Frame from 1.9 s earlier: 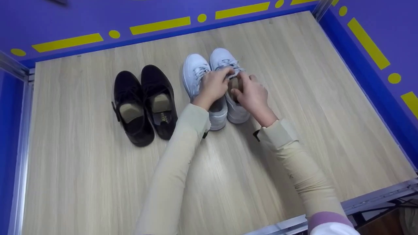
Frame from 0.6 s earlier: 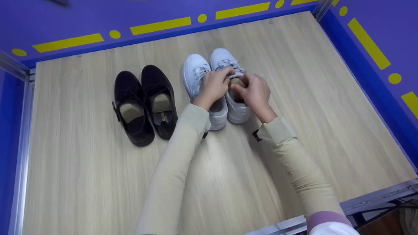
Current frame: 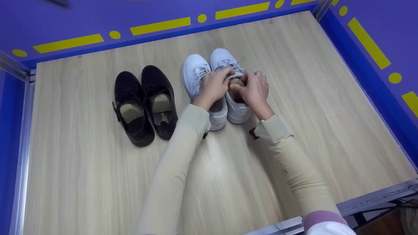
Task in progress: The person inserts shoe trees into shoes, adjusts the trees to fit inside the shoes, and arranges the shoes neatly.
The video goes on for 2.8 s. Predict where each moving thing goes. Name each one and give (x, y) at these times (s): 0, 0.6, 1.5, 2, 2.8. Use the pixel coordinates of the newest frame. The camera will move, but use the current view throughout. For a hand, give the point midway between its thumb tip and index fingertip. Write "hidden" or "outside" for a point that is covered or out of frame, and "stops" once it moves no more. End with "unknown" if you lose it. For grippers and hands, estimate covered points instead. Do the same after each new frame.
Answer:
right hand: (240, 87) (238, 79) (240, 80) stops

